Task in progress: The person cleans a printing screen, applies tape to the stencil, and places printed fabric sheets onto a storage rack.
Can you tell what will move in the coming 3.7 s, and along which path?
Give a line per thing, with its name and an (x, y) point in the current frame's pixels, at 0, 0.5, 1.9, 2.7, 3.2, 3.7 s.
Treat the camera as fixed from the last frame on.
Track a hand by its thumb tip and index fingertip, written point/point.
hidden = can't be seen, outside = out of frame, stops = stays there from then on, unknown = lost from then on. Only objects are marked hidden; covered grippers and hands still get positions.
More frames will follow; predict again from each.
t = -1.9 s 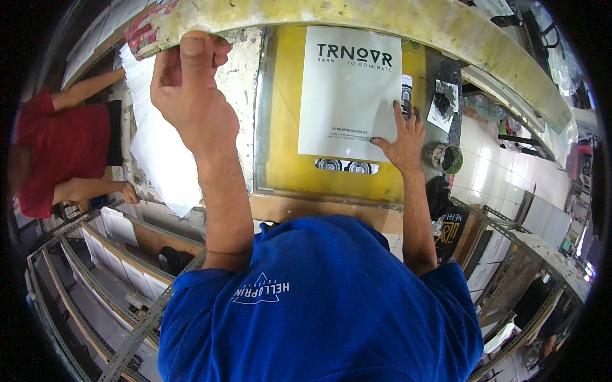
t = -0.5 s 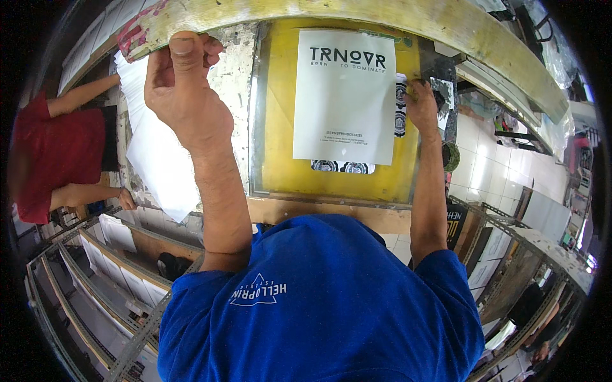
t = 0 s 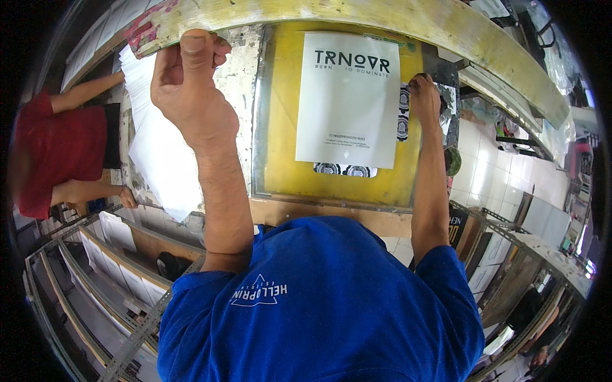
wooden screen printing frame: (382, 11) (379, 9) (472, 22) (471, 21) (465, 14) (370, 10)
black-and-white sticker strip: (404, 112) (457, 126) (511, 157) stops
left hand: (187, 36)/(202, 34) (186, 34)/(204, 39) (310, 150)/(305, 123) (310, 147)/(304, 122) (302, 122)/(296, 102) (309, 88)/(304, 73)
right hand: (412, 86)/(413, 82) (464, 130)/(467, 121) (554, 101)/(568, 102) (553, 98)/(569, 102) (553, 105)/(568, 107) (555, 107)/(570, 105)

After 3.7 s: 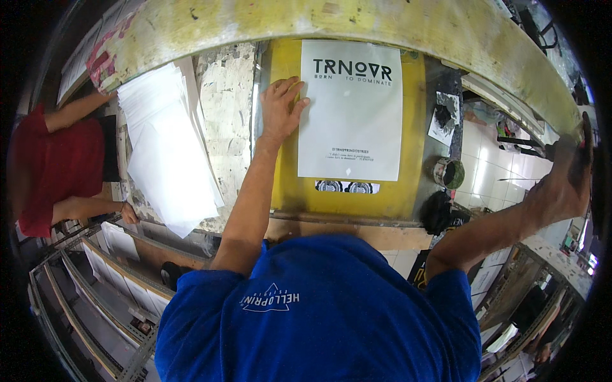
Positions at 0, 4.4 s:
left hand: (308, 100)/(302, 84) (312, 160)/(307, 135)

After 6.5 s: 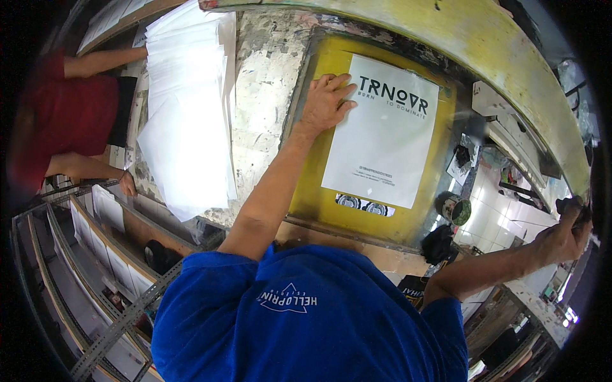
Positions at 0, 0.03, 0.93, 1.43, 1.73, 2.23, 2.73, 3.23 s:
wooden screen printing frame: (469, 38) (468, 38) (396, 52) (377, 72) (376, 73) (382, 64) (382, 60) (394, 48)
white TRNOVR printed sheet: (382, 132) (382, 132) (379, 147) (375, 163) (374, 163) (376, 159) (377, 154) (381, 144)
right hand: (576, 197)/(584, 195) (575, 197)/(585, 194) (576, 218)/(584, 215) (581, 218)/(590, 214) stops

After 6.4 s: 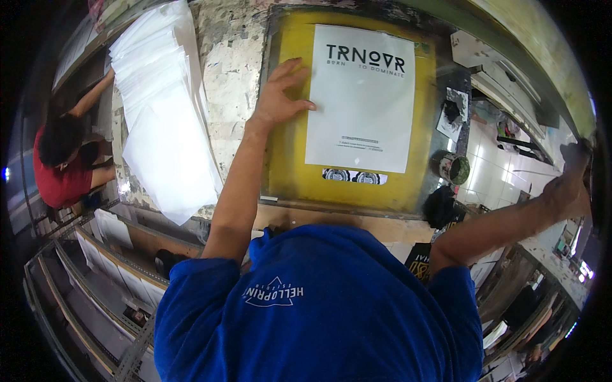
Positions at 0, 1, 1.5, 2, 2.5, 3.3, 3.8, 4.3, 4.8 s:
white TRNOVR printed sheet: (361, 97) (354, 109) stops
black-and-white sticker strip: (531, 172) (463, 229) (437, 193) (424, 159) (420, 141) (438, 129) (425, 112) (420, 114) (418, 116)

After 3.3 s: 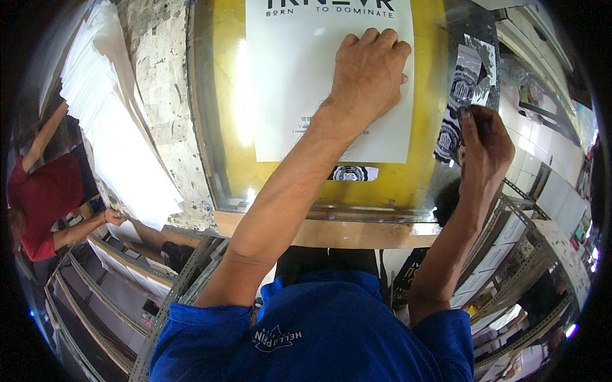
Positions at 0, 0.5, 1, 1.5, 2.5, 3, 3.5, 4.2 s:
black-and-white sticker strip: (457, 103) (432, 70) (423, 74) stops
left hand: (398, 78)/(402, 55) (400, 83)/(405, 50) (400, 84)/(406, 52) (400, 85)/(406, 52) (403, 86)/(405, 51) (402, 85)/(402, 47) (404, 78)/(400, 52) (310, 130)/(300, 116)
right hand: (463, 115)/(466, 109) (440, 66)/(442, 65) (430, 70)/(435, 71) (427, 74)/(433, 74) (421, 38)/(452, 43) (423, 78)/(459, 76) (422, 133)/(449, 125) (378, 185)/(386, 175)

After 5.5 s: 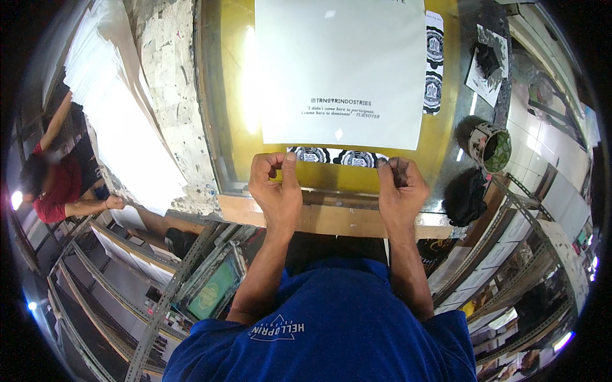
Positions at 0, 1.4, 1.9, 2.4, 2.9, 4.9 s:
white TRNOVR printed sheet: (341, 55) (341, 55) (341, 55) (341, 55) (341, 55) (341, 18)
black-and-white sticker strip: (338, 157) (340, 153) (339, 154) (339, 153) (339, 152) (342, 142)
left hand: (290, 156)/(287, 163) (293, 152)/(289, 160) (292, 153)/(289, 160) (293, 152)/(289, 159) (306, 151)/(280, 157) (306, 70)/(285, 34)
right hand: (384, 163)/(389, 166) (385, 156)/(388, 160) (384, 155)/(388, 161) (384, 154)/(389, 160) (372, 155)/(402, 151) unknown

